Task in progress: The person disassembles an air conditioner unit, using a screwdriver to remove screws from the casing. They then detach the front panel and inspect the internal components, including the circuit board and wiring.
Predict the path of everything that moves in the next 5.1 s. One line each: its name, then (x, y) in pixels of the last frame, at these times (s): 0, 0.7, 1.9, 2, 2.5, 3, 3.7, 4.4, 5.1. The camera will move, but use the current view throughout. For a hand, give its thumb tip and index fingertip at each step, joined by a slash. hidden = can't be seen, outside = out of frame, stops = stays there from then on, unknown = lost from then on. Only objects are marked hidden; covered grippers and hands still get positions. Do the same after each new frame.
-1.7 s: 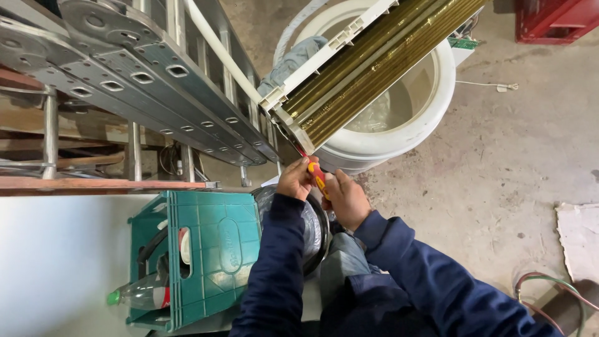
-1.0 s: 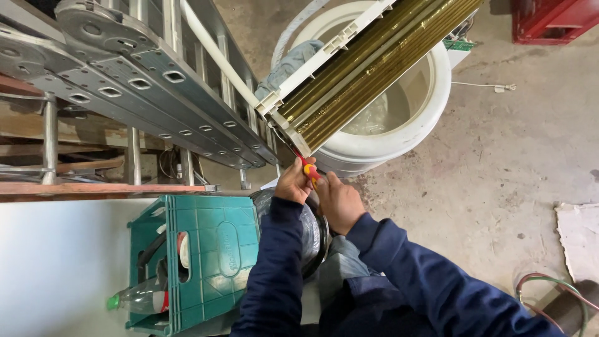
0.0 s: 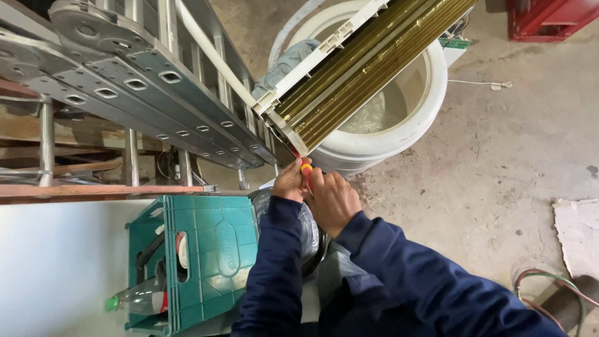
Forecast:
red and yellow screwdriver: (306, 168) (307, 167) (298, 159) stops
air conditioner unit with gold coil: (372, 61) (370, 59) (366, 61) (367, 61) (367, 60) (369, 60) (366, 59) (366, 63) (358, 63)
left hand: (296, 161)/(306, 162) (270, 128)/(248, 102) (285, 140)/(246, 102) (286, 140)/(246, 102) (286, 138)/(246, 101) (285, 141)/(244, 101) (292, 150)/(244, 101) stops
right hand: (303, 189)/(318, 181) (304, 183)/(316, 166) (305, 179)/(305, 161) (303, 174)/(310, 161) (301, 169)/(308, 159) (302, 179)/(307, 162) (302, 178)/(311, 161) (304, 165)/(313, 168) (302, 166)/(318, 160)

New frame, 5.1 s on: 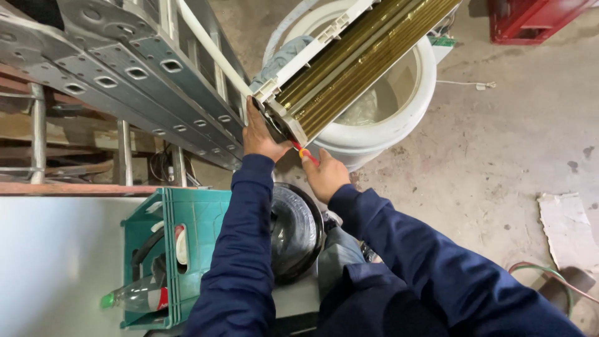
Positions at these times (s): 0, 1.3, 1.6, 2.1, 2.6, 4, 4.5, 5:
red and yellow screwdriver: (304, 154) (311, 156) (310, 157) (308, 159) (328, 177) outside outside outside
air conditioner unit with gold coil: (362, 56) (372, 53) (372, 53) (372, 53) (372, 53) (367, 51) (372, 47) (372, 47)
left hand: (296, 142)/(249, 97) (300, 155)/(293, 138) (304, 157)/(301, 143) (308, 162)/(301, 145) (297, 149)/(286, 131) (259, 141)/(260, 133) unknown
right hand: (307, 158)/(321, 153) (307, 167)/(318, 153) (309, 172)/(325, 152) (314, 166)/(331, 162) (334, 191)/(343, 183) (528, 80)/(528, 76) outside outside

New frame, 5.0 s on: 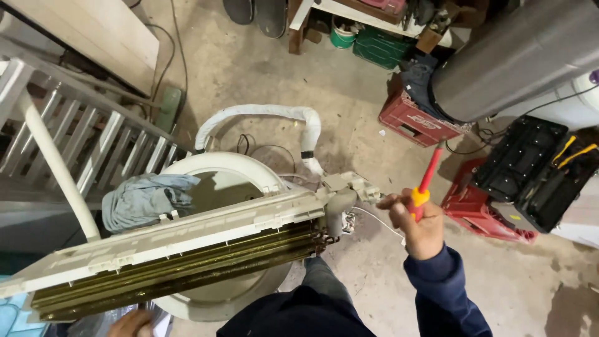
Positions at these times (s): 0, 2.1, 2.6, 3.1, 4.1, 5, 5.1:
red and yellow screwdriver: (420, 195) outside outside outside hidden hidden hidden
air conditioner unit with gold coil: (197, 248) (197, 248) (197, 248) (197, 248) (189, 249) (214, 244) (208, 238)
right hand: (398, 206)/(392, 207) outside outside (392, 46)/(392, 34) (331, 192)/(328, 174) (357, 159)/(348, 154) (356, 153)/(347, 153)

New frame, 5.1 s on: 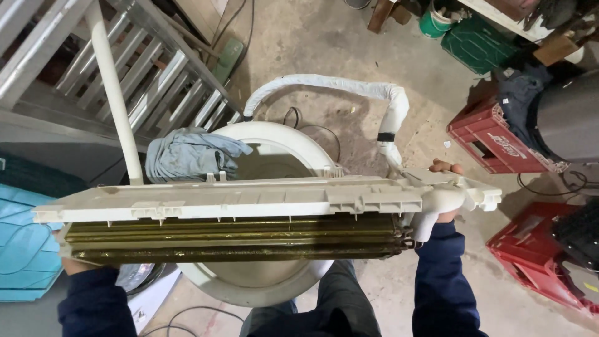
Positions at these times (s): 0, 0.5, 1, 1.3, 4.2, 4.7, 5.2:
air conditioner unit with gold coil: (257, 217) (315, 249) (386, 262) (372, 272) (241, 262) (275, 265) (257, 254)
left hand: (57, 260)/(86, 229) (86, 238)/(120, 213) (126, 212)/(177, 196) (107, 241)/(163, 219) outside unknown
right hand: (460, 175)/(448, 172) outside/(586, 219) outside outside (346, 125)/(373, 137) (371, 142)/(398, 149) (370, 139)/(398, 127)

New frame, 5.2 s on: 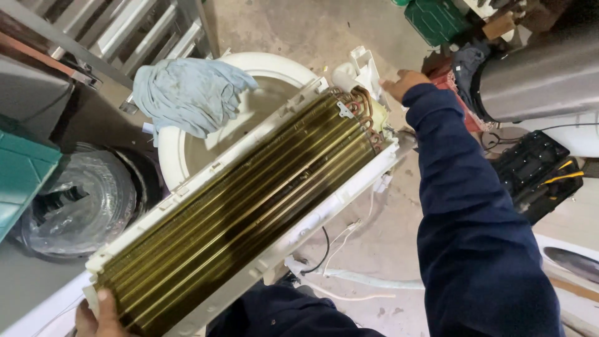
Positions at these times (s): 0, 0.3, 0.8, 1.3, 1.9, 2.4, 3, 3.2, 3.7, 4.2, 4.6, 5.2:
air conditioner unit with gold coil: (248, 206) (221, 197) (228, 186) (233, 203) stops
white control box with circuit board: hidden (373, 159) (373, 159) (373, 159) (373, 159) (373, 159) (373, 159) (373, 159) (375, 152) (390, 145) (433, 121) (483, 47)
left hand: (101, 290)/(86, 287) (96, 320)/outside (222, 297)/(155, 300) (449, 315)/(432, 297) (514, 333)/(486, 322) (559, 205)/(526, 192) (411, 175)/(384, 193) (394, 172)/(361, 195) (382, 170)/(346, 173) (411, 157)/(382, 161) (456, 139)/(422, 141) (506, 81)/(464, 86)
right hand: (379, 81)/(402, 72) (500, 205)/(502, 193) outside (524, 334)/(521, 321) (574, 290)/(565, 278) outside (529, 73)/(513, 71) (527, 52)/(509, 50) (435, 89)/(420, 81) (390, 125)/(379, 130) (446, 102)/(416, 103) outside/(471, 0)

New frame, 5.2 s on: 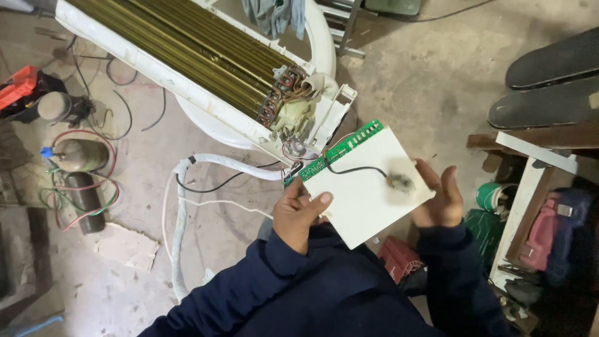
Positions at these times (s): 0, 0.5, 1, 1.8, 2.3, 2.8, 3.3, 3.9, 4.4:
white control box with circuit board: (365, 185) (365, 150) (334, 140) (305, 128) (305, 139) (317, 128) (347, 110) (320, 122) (321, 128)
left hand: (327, 197)/(320, 174) (325, 203)/(311, 145) (302, 152)/(282, 138) (272, 128)/(288, 52) (270, 173)/(308, 115) (294, 140)/(353, 95) (307, 124)/(365, 80) (305, 134)/(357, 94) (297, 145)/(349, 99)
right hand: (441, 177)/(403, 161) (380, 162)/(365, 148) (369, 148)/(352, 131) (339, 132)/(321, 106) (341, 133)/(314, 107) (331, 133)/(319, 136) (346, 135)/(346, 136) (313, 155)/(333, 139) (314, 154)/(330, 138)

